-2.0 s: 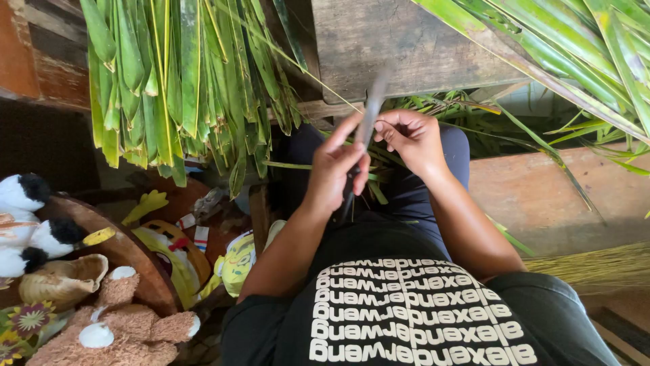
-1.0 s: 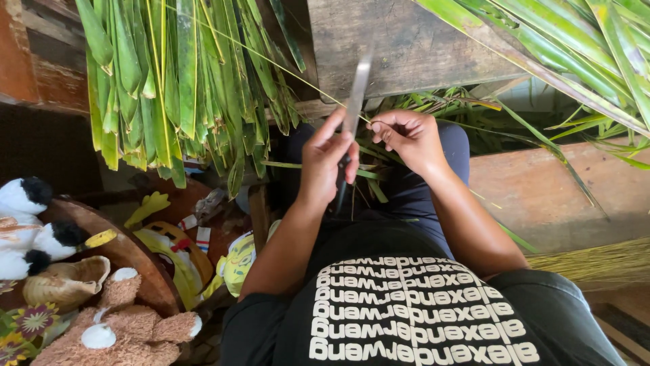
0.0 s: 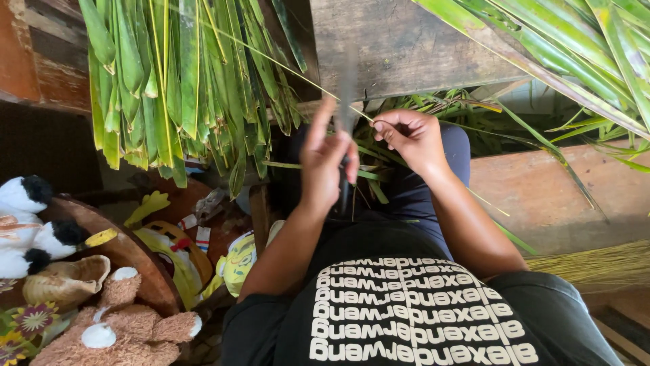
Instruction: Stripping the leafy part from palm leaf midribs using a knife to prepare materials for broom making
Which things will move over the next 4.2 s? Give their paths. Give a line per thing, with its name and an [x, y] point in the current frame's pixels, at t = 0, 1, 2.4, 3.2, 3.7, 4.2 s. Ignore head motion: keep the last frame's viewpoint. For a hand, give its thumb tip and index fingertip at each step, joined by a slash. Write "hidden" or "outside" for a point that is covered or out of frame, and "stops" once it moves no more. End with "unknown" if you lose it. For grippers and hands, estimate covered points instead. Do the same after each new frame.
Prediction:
black-handled knife: [346, 124] [365, 132] [359, 136] [366, 131] [370, 131] [342, 120]
thin palm midrib: [343, 104] [328, 103] [323, 103] [325, 103] [312, 96] [317, 97]
left hand: [345, 134]/[328, 98] [361, 149]/[354, 116] [356, 145]/[350, 116] [363, 145]/[354, 114] [366, 145]/[361, 113] [341, 130]/[336, 105]

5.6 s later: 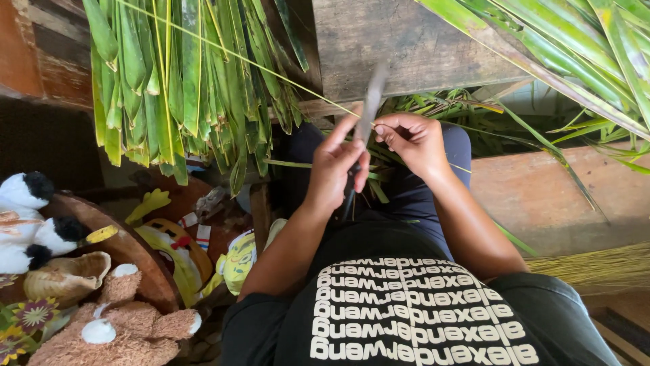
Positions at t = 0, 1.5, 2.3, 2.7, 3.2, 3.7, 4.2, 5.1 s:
black-handled knife: [364, 134] [376, 133] [367, 131] [379, 129] [371, 127] [363, 121] [341, 111] [353, 117]
thin palm midrib: [303, 87] [332, 87] [333, 89] [321, 84] [320, 85] [333, 88] [306, 77] [289, 77]
left hand: [361, 143]/[356, 108] [373, 145]/[368, 112] [363, 137]/[357, 109] [378, 143]/[369, 108] [369, 136]/[362, 107] [361, 127]/[356, 102] [340, 121]/[328, 90] [352, 129]/[344, 100]
right hand: [378, 129]/[374, 126] [392, 124]/[388, 119] [390, 123]/[387, 120] [390, 120]/[387, 118] [391, 123]/[386, 117] [391, 124]/[388, 118] [392, 127]/[389, 121] [389, 129]/[385, 127]

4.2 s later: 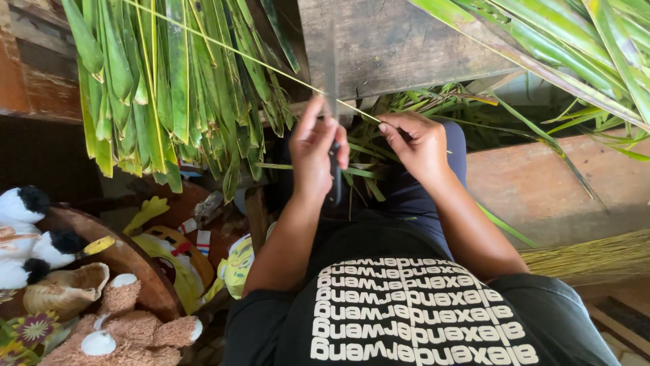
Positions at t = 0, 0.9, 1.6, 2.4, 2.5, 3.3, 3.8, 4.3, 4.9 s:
black-handled knife: [331, 112] [344, 118] [371, 129] [339, 114] [359, 124] [374, 126] [385, 114] [363, 110] [389, 126]
thin palm midrib: [295, 79] [278, 81] [260, 82] [263, 72] [265, 72] [459, 86] [505, 147] [436, 145] [433, 147]
left hand: [331, 122]/[318, 92] [343, 130]/[334, 101] [369, 144]/[362, 111] [337, 128]/[328, 101] [354, 136]/[348, 108] [368, 149]/[369, 119] [382, 126]/[381, 96] [361, 123]/[358, 94] [384, 139]/[384, 107]
right hand: [383, 126]/[380, 120] [380, 128]/[376, 126] [381, 122]/[377, 120] [380, 126]/[375, 125] [379, 125]/[373, 123] [427, 101]/[426, 95] [413, 124]/[404, 117] [405, 137]/[404, 122] [395, 125]/[393, 129]

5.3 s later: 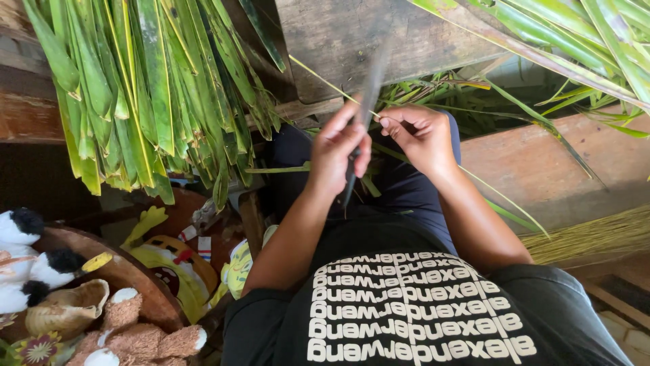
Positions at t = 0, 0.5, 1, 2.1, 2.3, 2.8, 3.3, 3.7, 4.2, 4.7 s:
black-handled knife: [364, 120] [327, 96] [344, 104] [333, 103] [368, 120] [319, 102] [341, 114] [312, 104] [369, 124] [414, 169]
thin palm midrib: [427, 145] [436, 152] [451, 160] [459, 164] [454, 159] [487, 171] [485, 169] [490, 166] [513, 149] [527, 161]
left hand: [360, 126]/[357, 96] [324, 107]/[319, 81] [342, 118]/[327, 82] [331, 116]/[325, 90] [365, 136]/[358, 100] [320, 110]/[306, 81] [341, 120]/[320, 84] [311, 111]/[299, 86] [363, 147]/[366, 135] [409, 188]/[413, 174]
right hand: [383, 122]/[380, 122] [385, 125]/[380, 124] [389, 118]/[385, 118] [379, 125]/[374, 124] [379, 124]/[375, 122] [387, 127]/[381, 126] [389, 126]/[381, 121] [394, 131]/[388, 127] [412, 163]/[403, 168] [438, 180]/[434, 179]

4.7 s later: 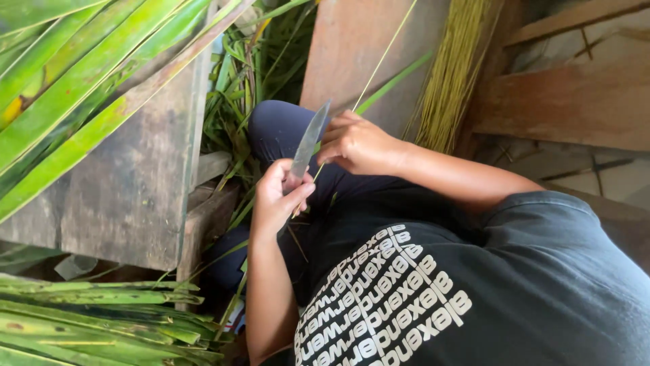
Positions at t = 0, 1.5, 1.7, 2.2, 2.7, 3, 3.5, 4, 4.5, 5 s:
black-handled knife: [300, 168] [369, 123] [362, 129] [346, 128] [358, 146] [355, 152] [273, 204] [155, 264] [87, 305] [70, 315]
thin palm midrib: [372, 76] [446, 95] [430, 70] [409, 61] [373, 75] [425, 92] hidden hidden hidden hidden
left hand: [311, 186]/[304, 171] [374, 142]/[369, 127] [370, 144]/[364, 134] [356, 140]/[348, 130] [364, 159]/[359, 147] [361, 166]/[357, 155] [284, 216]/[276, 205] [182, 287]/[167, 269] [123, 323]/[122, 315] [118, 322]/[107, 308]
right hand: [323, 160]/[319, 162] [427, 125]/[432, 106] [401, 138]/[407, 120] [406, 116]/[411, 104] [385, 122]/[388, 112] [407, 121]/[411, 119] [309, 155]/[300, 166] [129, 244]/[146, 250] [104, 269]/[93, 264] [87, 252]/[60, 227]

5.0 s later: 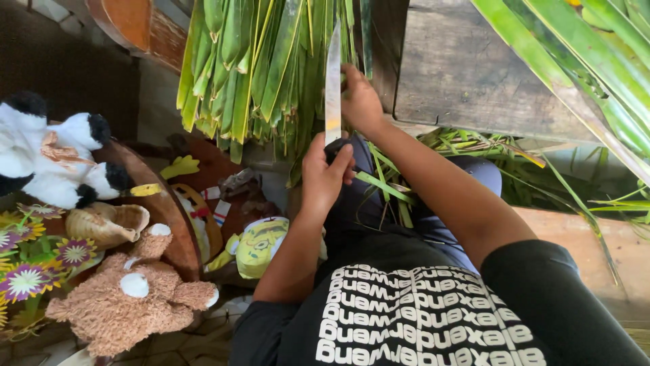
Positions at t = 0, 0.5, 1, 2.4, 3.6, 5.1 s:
black-handled knife: [332, 120] [341, 114] [332, 123] [462, 146] [467, 146] [452, 128]
green palm leaflet: hidden hidden [336, 45] [411, 80] [410, 77] [427, 69]
left hand: [348, 150]/[345, 136] [358, 141]/[356, 127] [354, 144]/[350, 133] [457, 156]/[457, 131] [452, 159]/[460, 134] [446, 139]/[443, 116]
right hand: [335, 93]/[343, 66] [348, 85]/[357, 61] [332, 96]/[331, 83] [474, 145]/[469, 152] [479, 142]/[478, 151] [465, 134]/[459, 140]

